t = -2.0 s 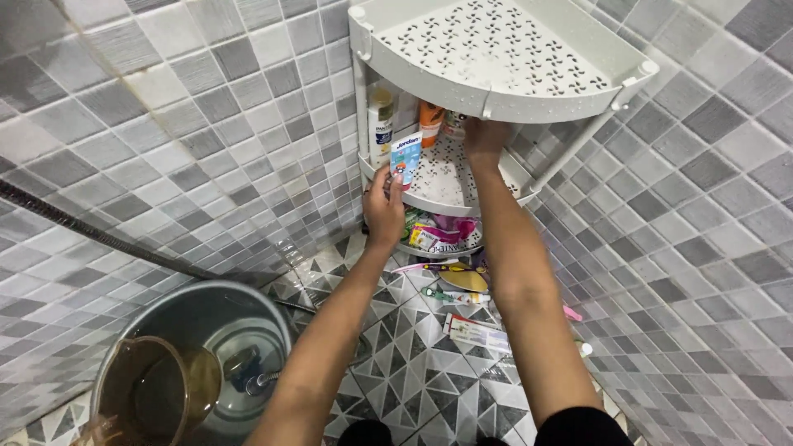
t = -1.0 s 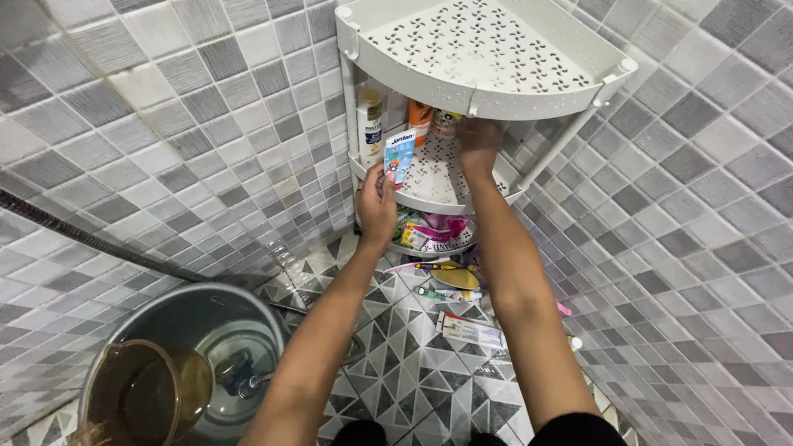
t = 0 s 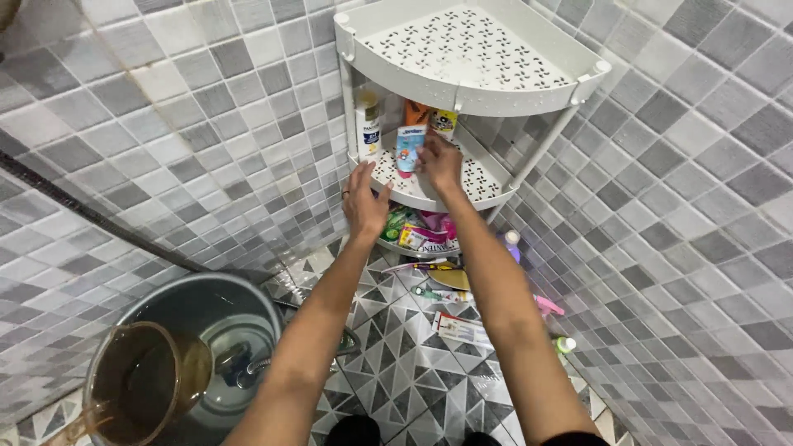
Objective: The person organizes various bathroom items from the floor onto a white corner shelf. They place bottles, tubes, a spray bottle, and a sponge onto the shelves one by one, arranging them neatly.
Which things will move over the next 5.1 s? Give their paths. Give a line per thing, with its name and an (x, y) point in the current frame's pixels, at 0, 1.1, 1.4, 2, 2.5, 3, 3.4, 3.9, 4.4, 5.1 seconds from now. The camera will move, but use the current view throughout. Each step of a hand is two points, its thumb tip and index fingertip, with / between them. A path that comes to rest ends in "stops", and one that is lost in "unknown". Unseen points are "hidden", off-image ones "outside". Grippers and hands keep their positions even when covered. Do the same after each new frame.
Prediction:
blue Jordan toothpaste tube: (409, 149) (391, 132) stops
plain white tube: hidden hidden hidden hidden (515, 317) (515, 317) (516, 318) (529, 307) (516, 220) (498, 154)
left hand: (390, 184)/(374, 163) (387, 189)/(385, 167) (385, 187)/(382, 164) (458, 219)/(454, 189) (511, 279)/(523, 256) (511, 287)/(520, 275) (511, 305)/(508, 299) (520, 297)/(521, 293) (484, 254)/(487, 225) (437, 182)/(440, 180)
right hand: (420, 149)/(418, 145) (388, 153)/(397, 143) (404, 151)/(407, 145) (493, 180)/(495, 190) (551, 260)/(550, 259) (521, 323)/(524, 315) (522, 323)/(523, 317) (539, 305)/(538, 303) (545, 204)/(543, 223) (502, 153)/(507, 156)

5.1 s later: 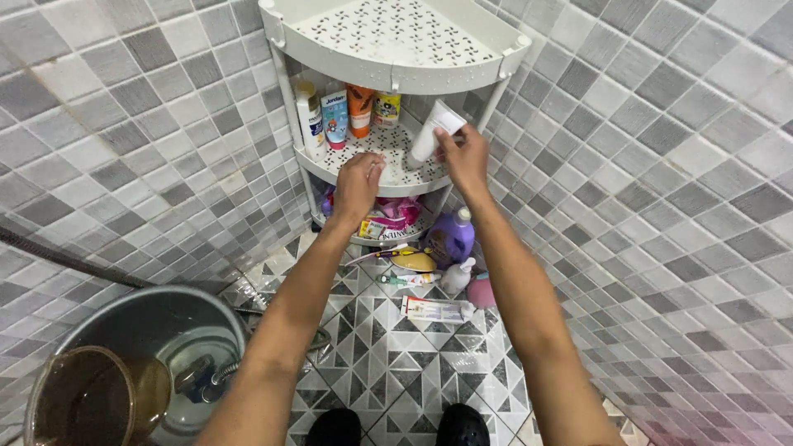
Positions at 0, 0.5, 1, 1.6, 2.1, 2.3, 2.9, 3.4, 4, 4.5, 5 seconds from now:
plain white tube: (435, 130) (432, 124) (415, 116) stops
left hand: (382, 164)/(385, 162) (390, 175)/(383, 177) (389, 180)/(387, 182) (386, 185)/(388, 184) (388, 180)/(390, 183) (396, 192)/(397, 190) (441, 235)/(442, 230) (451, 264)/(452, 259) (427, 297)/(429, 293) (410, 289)/(411, 288) (418, 288)/(417, 283)
right hand: (440, 129)/(445, 133) (425, 145)/(438, 136) (411, 131)/(419, 128) (411, 126)/(418, 120) (428, 134)/(432, 145) (446, 149)/(450, 162) (480, 235)/(486, 235) (490, 265)/(494, 261) (469, 322)/(465, 299) (468, 326)/(467, 304) (456, 302)/(459, 288)

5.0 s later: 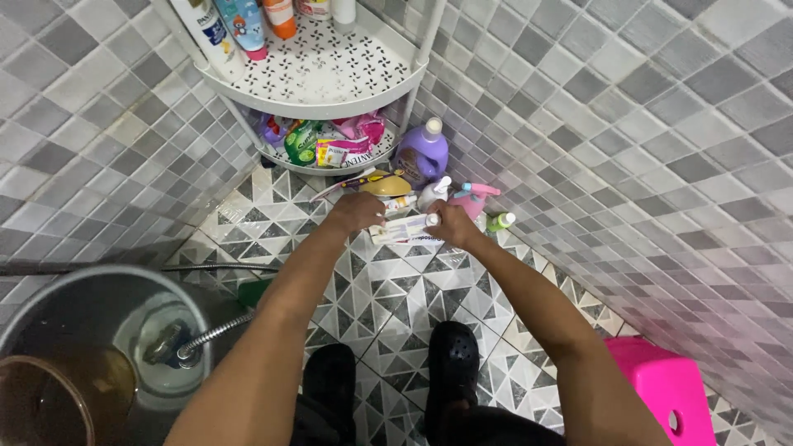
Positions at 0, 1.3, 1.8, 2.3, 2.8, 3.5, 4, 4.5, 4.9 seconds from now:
long white toothpaste tube: (404, 228) (352, 186) (389, 237) (398, 238) stops
white pump bottle: (432, 195) (432, 195) (432, 195) (432, 195) (436, 204) (397, 177) (393, 86) (371, 31) (375, 35)
left hand: (386, 221)/(385, 214) (324, 183)/(318, 189) (345, 201)/(346, 208) (408, 189)/(402, 189) (441, 200)/(446, 184) (408, 153)/(411, 154) (386, 76)/(409, 39) (327, 89)/(332, 73) (339, 106)/(332, 97)
right hand: (428, 230)/(430, 213) (375, 190)/(373, 172) (413, 234)/(415, 219) (450, 227)/(454, 229) (468, 222)/(471, 220) (396, 199)/(417, 159) (366, 122)/(390, 78) (354, 63)/(389, 22) (364, 63)/(401, 13)

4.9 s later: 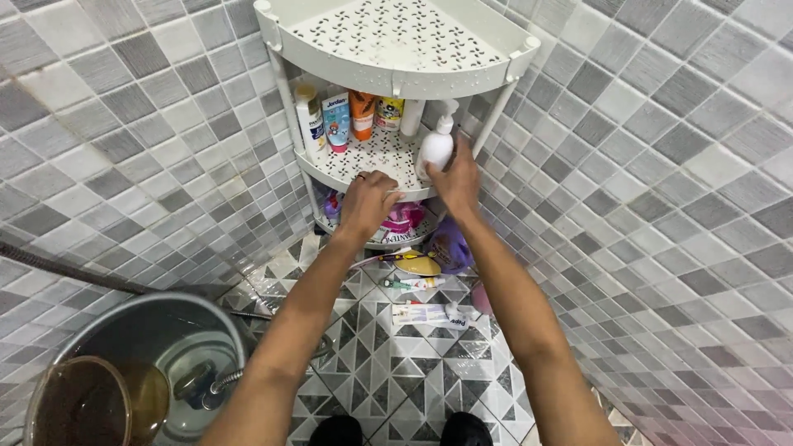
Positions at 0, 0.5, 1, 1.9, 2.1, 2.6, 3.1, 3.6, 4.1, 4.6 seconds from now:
white pump bottle: (436, 147) (431, 138) stops
small green bottle: (526, 315) (526, 315) (526, 315) (526, 315) (526, 315) (526, 315) (520, 319) (487, 326) (451, 266) (445, 167)
left hand: (399, 194)/(394, 187) (400, 193)/(397, 196) (398, 193)/(396, 195) (454, 239)/(465, 230) (460, 252)/(470, 246) (488, 308)/(499, 304) (455, 316)/(465, 313) (434, 293)/(439, 292) (434, 280)/(439, 260) (417, 199)/(418, 174)
right hand: (426, 165)/(458, 136) (420, 154)/(449, 131) (412, 149)/(444, 132) (498, 204)/(505, 213) (516, 223)/(525, 241) (536, 292)/(539, 291) (515, 327)/(515, 314) (492, 328)/(488, 316) (461, 269)/(459, 254) (461, 158)/(463, 141)

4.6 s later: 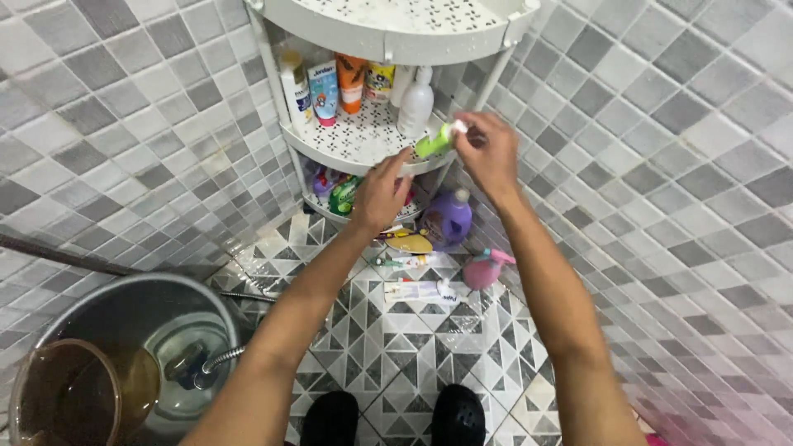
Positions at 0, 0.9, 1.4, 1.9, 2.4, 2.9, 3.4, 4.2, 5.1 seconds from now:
small green bottle: (437, 141) (431, 125) (440, 122) stops
left hand: (409, 176)/(411, 149) (392, 178)/(406, 165) (399, 198)/(411, 189) (386, 213)/(393, 208) (395, 209)/(394, 208) (445, 212)/(448, 188) (422, 220)/(428, 211) (391, 237)/(396, 239) (403, 227)/(407, 228)
right hand: (455, 132)/(457, 113) (440, 124)/(440, 104) (446, 155)/(448, 153) (469, 194)/(472, 205) (466, 211)/(478, 212) (461, 228)/(472, 214) (456, 241)/(458, 241) (442, 268)/(440, 256) (469, 193)/(482, 182)

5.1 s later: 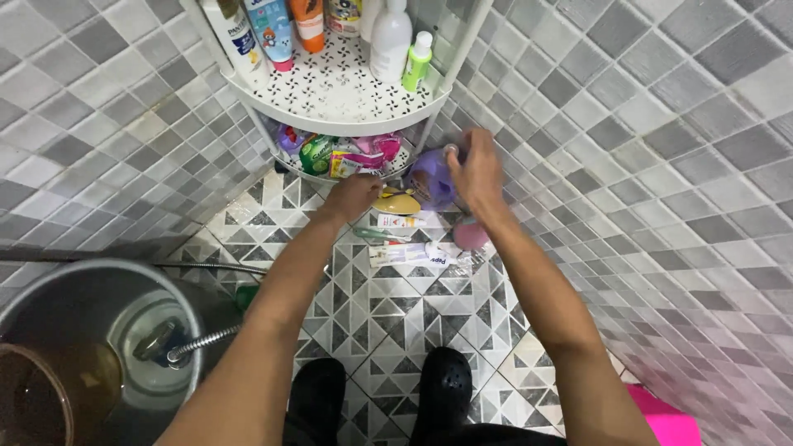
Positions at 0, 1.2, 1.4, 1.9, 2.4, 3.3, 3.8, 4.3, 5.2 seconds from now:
large purple cleaner bottle: (434, 177) (436, 173) (439, 164) outside outside outside outside outside outside
left hand: (376, 190)/(381, 190) (401, 193)/(403, 161) (424, 194)/(415, 145) (452, 107)/outside outside outside outside outside outside
right hand: (448, 150)/(464, 137) (451, 177)/(455, 143) (458, 168)/(460, 125) outside unknown

